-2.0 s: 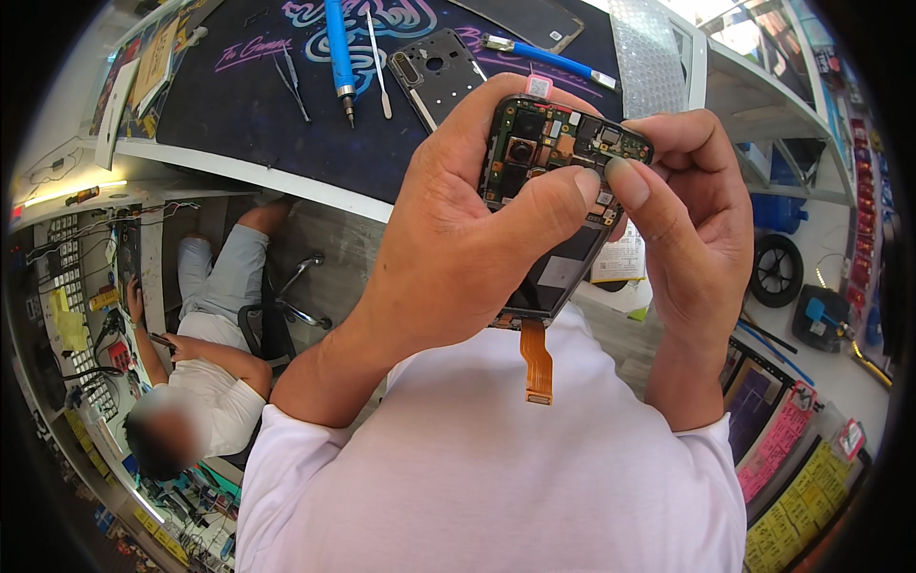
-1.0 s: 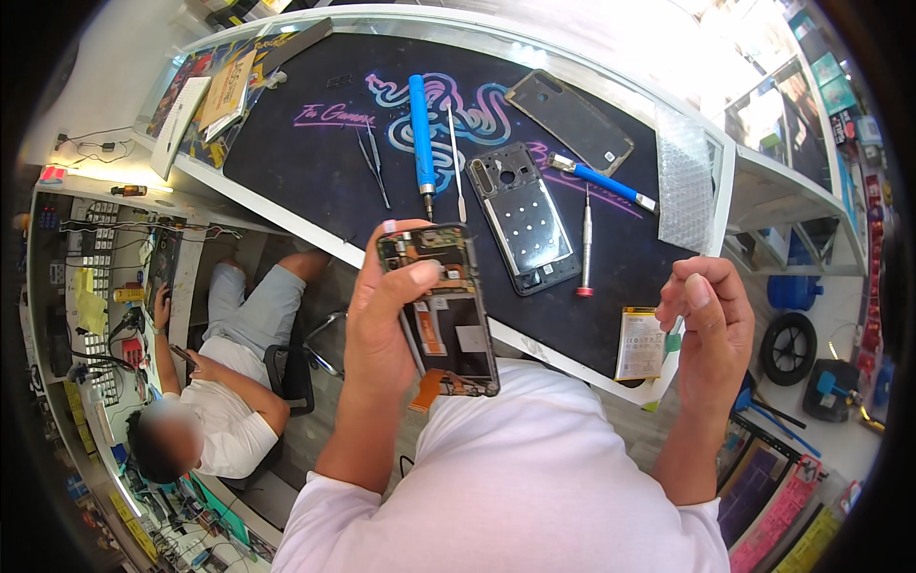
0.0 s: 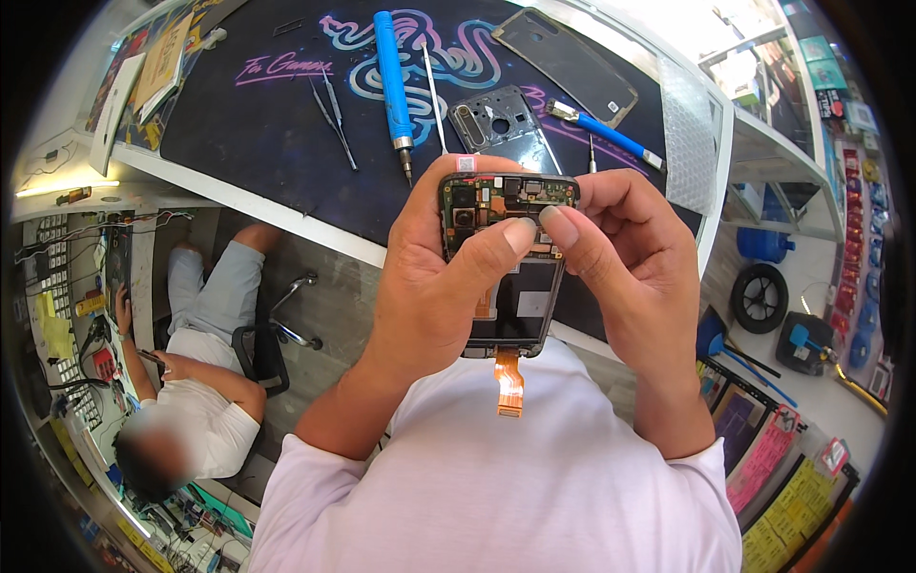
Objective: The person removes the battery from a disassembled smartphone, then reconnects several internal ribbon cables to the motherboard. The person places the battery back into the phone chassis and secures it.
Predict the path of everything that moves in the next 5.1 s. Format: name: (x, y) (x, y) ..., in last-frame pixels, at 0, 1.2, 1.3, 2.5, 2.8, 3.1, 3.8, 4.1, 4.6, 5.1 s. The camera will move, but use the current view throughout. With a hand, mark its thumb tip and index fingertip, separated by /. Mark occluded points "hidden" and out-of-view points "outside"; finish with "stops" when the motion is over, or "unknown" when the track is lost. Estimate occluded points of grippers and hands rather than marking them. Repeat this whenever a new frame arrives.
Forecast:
opened smartphone chassis with orange ribbon cables: (508, 265) (608, 203) (622, 205) (692, 277) (710, 256) (727, 257) (743, 248) stops
left hand: (521, 218)/(515, 175) (573, 133)/(541, 111) (569, 128)/(547, 110) (687, 221)/(679, 180) (695, 189)/(687, 154) (731, 211)/(718, 165) (731, 190)/(731, 161) (734, 203)/(746, 163) (721, 193)/(735, 159) (729, 185)/(727, 150)
right hand: (550, 219)/(551, 201) (662, 422)/(744, 286) (627, 356)/(754, 243) (726, 310)/(766, 217) (741, 416)/(813, 345) (712, 293)/(739, 267) (743, 283)/(773, 271) (731, 275)/(767, 271) (711, 280)/(773, 280) (730, 271)/(774, 278)

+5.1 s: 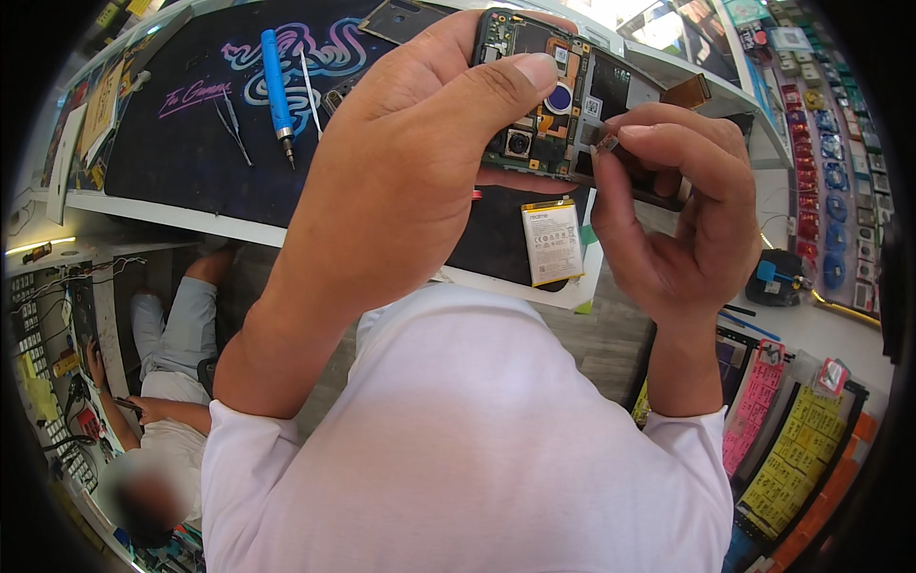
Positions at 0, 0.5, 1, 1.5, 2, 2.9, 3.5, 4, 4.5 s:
opened smartphone chassis with orange ribbon cables: (587, 109) (588, 114) (592, 113) (594, 113) (593, 115) (608, 135) (609, 125) (585, 113) (579, 124)
left hand: (518, 46)/(548, 38) (529, 55)/(567, 47) (550, 74)/(573, 59) (562, 77)/(579, 64) (562, 78)/(577, 70) (579, 102)/(578, 88) (570, 84)/(572, 49) (515, 61)/(521, 23) (496, 89)/(498, 23)
right hand: (602, 157)/(632, 127) (616, 162)/(596, 130) (614, 170)/(589, 137) (617, 173)/(590, 137) (620, 174)/(593, 140) (620, 192)/(595, 155) (624, 195)/(599, 161) (652, 231)/(653, 190) (646, 166)/(731, 89)

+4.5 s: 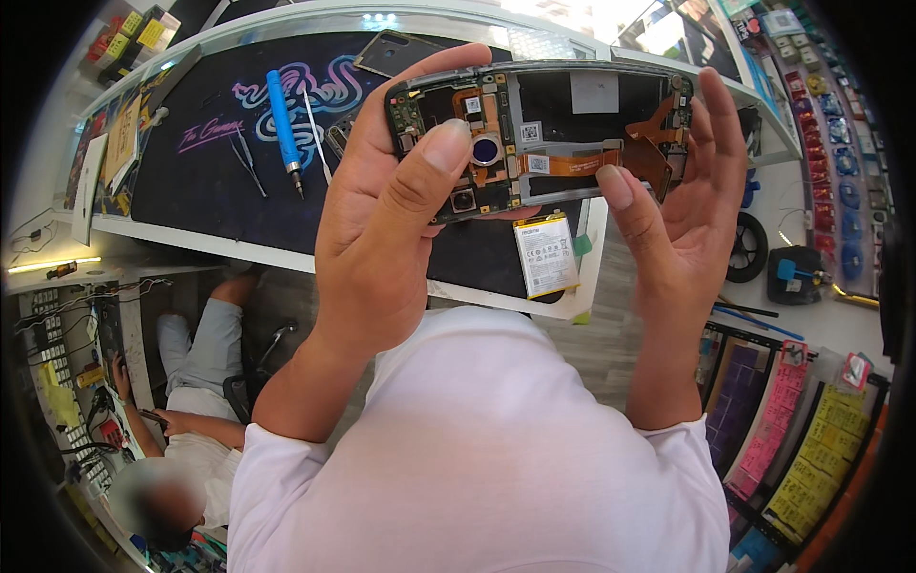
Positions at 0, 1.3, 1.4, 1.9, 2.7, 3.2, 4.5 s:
opened smartphone chassis with orange ribbon cables: (537, 142) (530, 166) (523, 166) (405, 193) (240, 158) (247, 152) (373, 199)
black phone inner back frame with camera cutout: (339, 139) (339, 139) (339, 139) (339, 139) (364, 166) (359, 151) (329, 110)
left hand: (444, 124)/(457, 56) (460, 148)/(453, 89) (460, 147)/(436, 87) (314, 178)/(316, 127) (170, 210)/(177, 173) (176, 194)/(186, 156) (327, 177)/(335, 145)
right hand: (612, 173)/(695, 80) (567, 184)/(647, 74) (559, 190)/(631, 83) (547, 242)/(563, 158) (402, 224)/(422, 153) (394, 171)/(429, 153) (484, 171)/(496, 150)

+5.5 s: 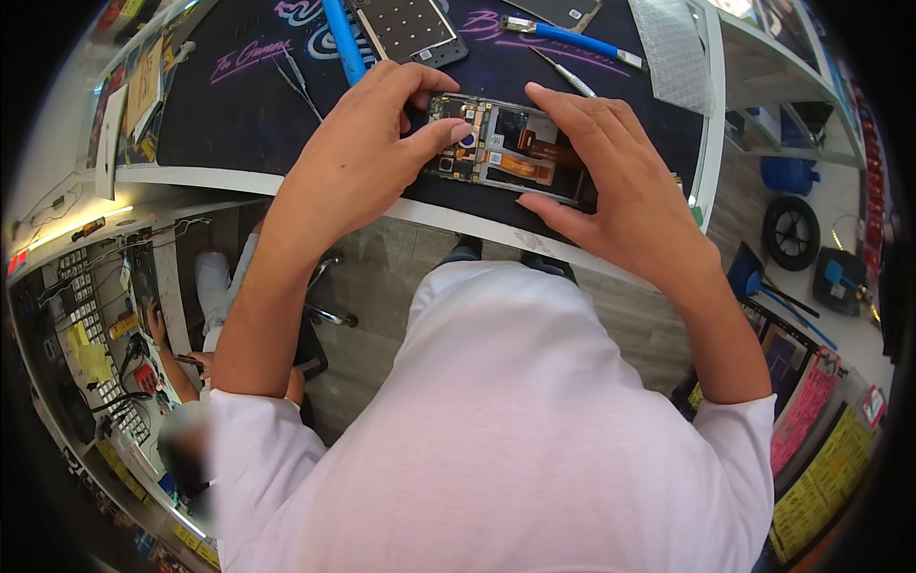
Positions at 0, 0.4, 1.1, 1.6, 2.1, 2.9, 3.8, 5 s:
left hand: (461, 131)/(447, 92) (459, 135)/(455, 89) (455, 183)/(487, 149) (442, 183)/(488, 158) (443, 175)/(485, 156) (438, 172)/(478, 154) (438, 172)/(481, 151) (446, 167)/(485, 148)
right hand: (537, 197)/(524, 84) (542, 203)/(533, 90) (581, 209)/(571, 165) (577, 208)/(548, 174) (551, 200)/(518, 161) (541, 200)/(505, 156) (529, 214)/(493, 158) (532, 209)/(503, 161)

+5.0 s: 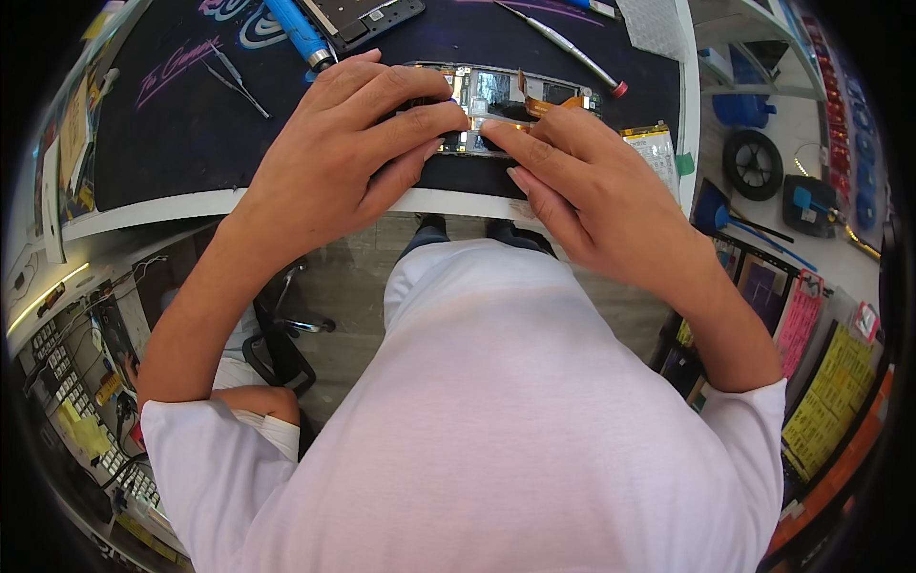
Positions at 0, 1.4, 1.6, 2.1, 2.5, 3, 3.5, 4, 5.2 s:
right hand: (522, 176)/(483, 127) (560, 166)/(535, 131) (581, 176)/(556, 141) (574, 172)/(562, 148) (560, 166)/(546, 144) (539, 166)/(504, 130) (523, 164)/(489, 125) (523, 168)/(487, 125) (520, 186)/(470, 123)

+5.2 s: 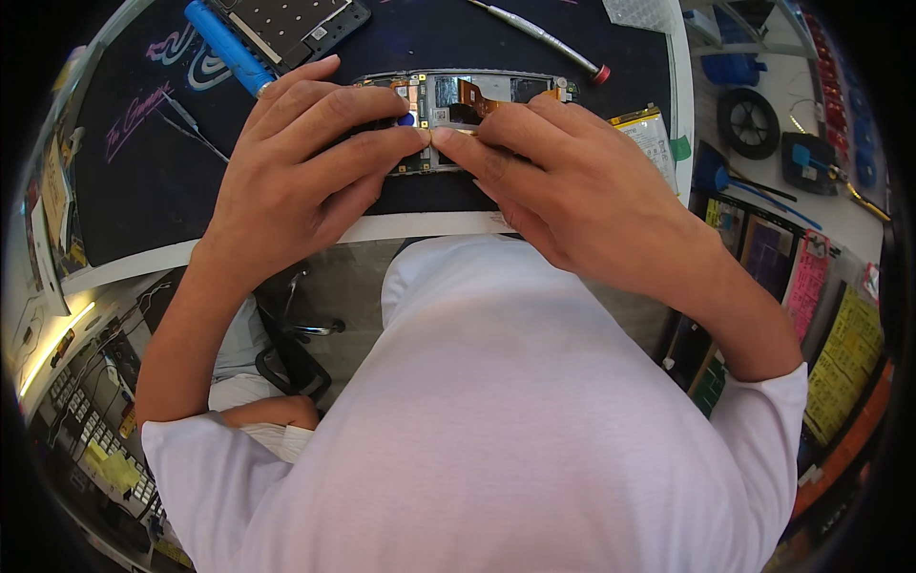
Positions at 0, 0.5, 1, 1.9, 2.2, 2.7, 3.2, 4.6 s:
right hand: (503, 191)/(439, 134) (508, 184)/(446, 136) (505, 185)/(451, 137) (500, 181)/(457, 133) (501, 181)/(449, 135) (513, 180)/(456, 137) (516, 177)/(454, 132) (515, 153)/(481, 122)

